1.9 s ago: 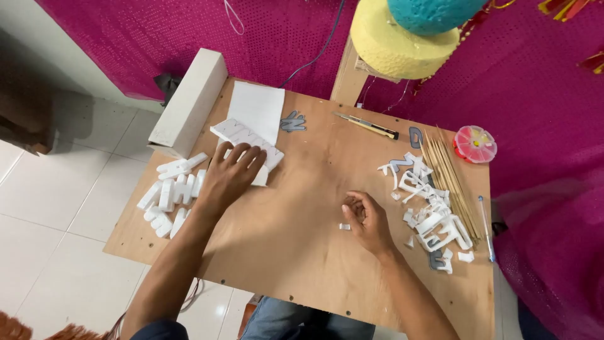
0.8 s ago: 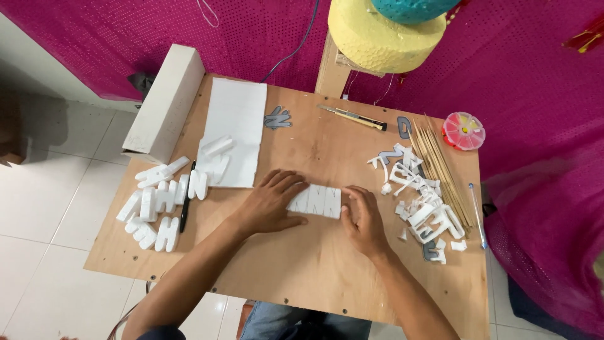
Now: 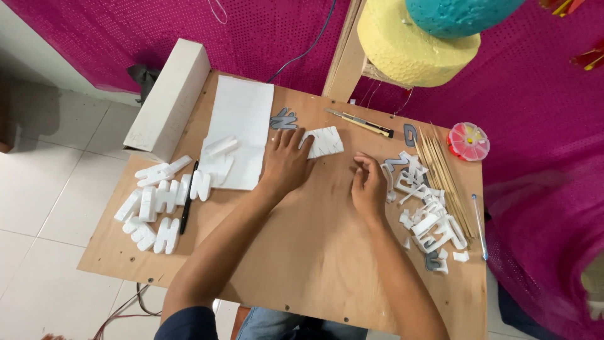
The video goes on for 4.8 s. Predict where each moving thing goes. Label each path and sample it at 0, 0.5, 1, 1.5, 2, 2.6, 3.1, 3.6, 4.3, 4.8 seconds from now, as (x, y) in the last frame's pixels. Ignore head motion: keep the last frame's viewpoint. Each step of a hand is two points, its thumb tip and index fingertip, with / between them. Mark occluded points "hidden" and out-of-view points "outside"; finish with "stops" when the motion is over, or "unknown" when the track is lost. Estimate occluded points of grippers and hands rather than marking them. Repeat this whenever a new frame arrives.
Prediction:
right hand: (360, 171)/(357, 160) (338, 142)/(339, 131) (336, 146)/(334, 136) (333, 148)/(332, 141) (333, 149)/(332, 143) stops

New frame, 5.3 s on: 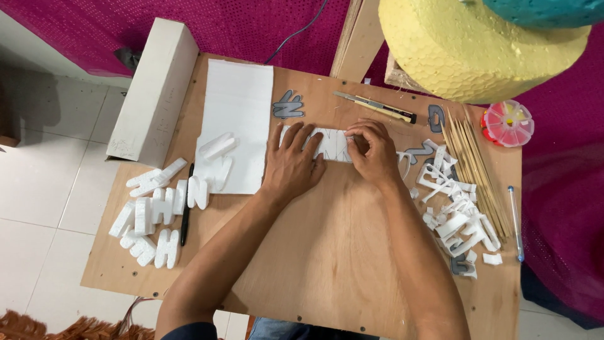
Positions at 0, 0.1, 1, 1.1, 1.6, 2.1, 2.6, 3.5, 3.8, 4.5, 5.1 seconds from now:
white foam strip with traced letters: (318, 144) (318, 144) (318, 148) (318, 148) (318, 149) (317, 150) (317, 152) (317, 155) (317, 157) stops

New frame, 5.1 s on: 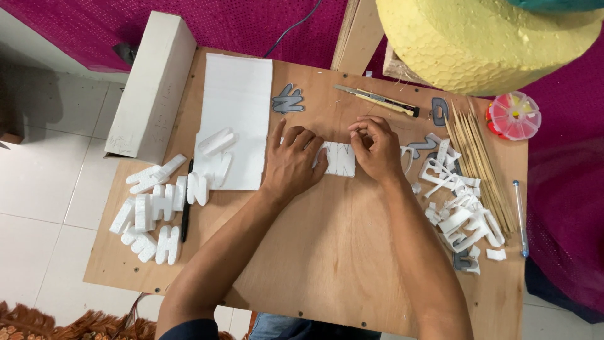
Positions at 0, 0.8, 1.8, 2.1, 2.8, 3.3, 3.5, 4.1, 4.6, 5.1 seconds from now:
white foam strip with traced letters: (318, 157) (318, 161) (318, 166) (319, 170) (318, 207) (307, 210) stops
small white foam letter N block: hidden hidden hidden hidden hidden (355, 218) (373, 200) (365, 157) (360, 156) (352, 159)
left hand: (322, 151)/(321, 141) (323, 152)/(321, 146) (325, 153)/(321, 150) (327, 156)/(323, 153) (331, 194)/(326, 192) (326, 202)/(320, 194) (319, 197)/(314, 191) (415, 314)/(398, 302) (392, 286)/(382, 283) (385, 284)/(378, 281)
right hand: (354, 135)/(352, 132) (356, 133)/(352, 130) (356, 136)/(354, 134) (356, 134)/(351, 133) (357, 147)/(354, 141) (347, 229)/(351, 200) (362, 211)/(366, 188) (356, 172)/(366, 148) (356, 173)/(361, 151) (347, 177)/(353, 155)

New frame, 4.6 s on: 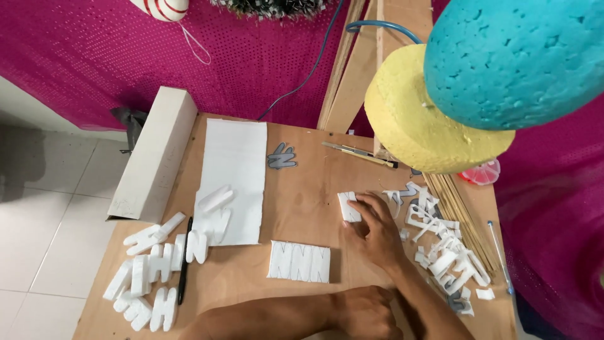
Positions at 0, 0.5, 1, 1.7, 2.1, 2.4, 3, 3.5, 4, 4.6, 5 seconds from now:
small white foam letter N block: (349, 207) (343, 209) (341, 211) (341, 213) (342, 213) (342, 214) (341, 214) (342, 221) (347, 220) (340, 218) (337, 218)
right hand: (347, 223)/(350, 202) (339, 227)/(343, 206) (338, 229)/(341, 208) (339, 230)/(341, 208) (339, 228)/(341, 209) (339, 229)/(340, 210) (341, 230)/(340, 211) (342, 238)/(341, 219) (348, 231)/(348, 218) (344, 235)/(340, 217) (339, 235)/(338, 217)

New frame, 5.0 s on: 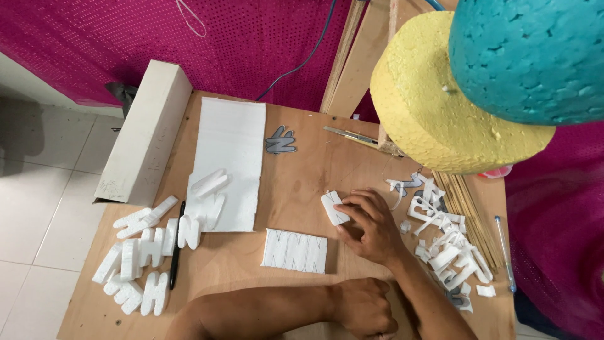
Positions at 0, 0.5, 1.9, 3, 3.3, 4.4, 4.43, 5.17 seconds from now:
small white foam letter N block: (335, 208) (334, 206) (334, 205) (334, 203) (334, 202) (336, 203) (335, 203) (346, 214)
right hand: (337, 226)/(337, 208) (337, 224)/(336, 207) (336, 222)/(335, 205) (335, 219)/(337, 204) (336, 218)/(337, 203) (336, 221)/(339, 204) (336, 220)/(339, 204) (346, 232)/(350, 217)

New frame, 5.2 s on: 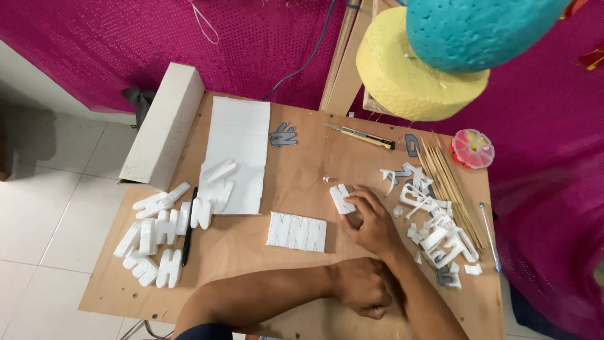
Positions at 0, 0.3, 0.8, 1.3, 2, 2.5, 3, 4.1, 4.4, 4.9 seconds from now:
small white foam letter N block: (343, 198) (353, 210) (354, 202) (348, 164) (333, 160) (331, 162) (329, 165) stops
left hand: (385, 306)/(373, 300) (378, 313)/(360, 309) (311, 213)/(311, 213) (309, 162)/(316, 157) (318, 164)/(325, 160) (323, 166)/(325, 161) stops
right hand: (343, 215)/(346, 201) (367, 225)/(357, 210) (354, 217)/(358, 203) (348, 176)/(347, 162) (339, 168)/(334, 158) (337, 170)/(332, 159) (335, 173)/(332, 164) stops

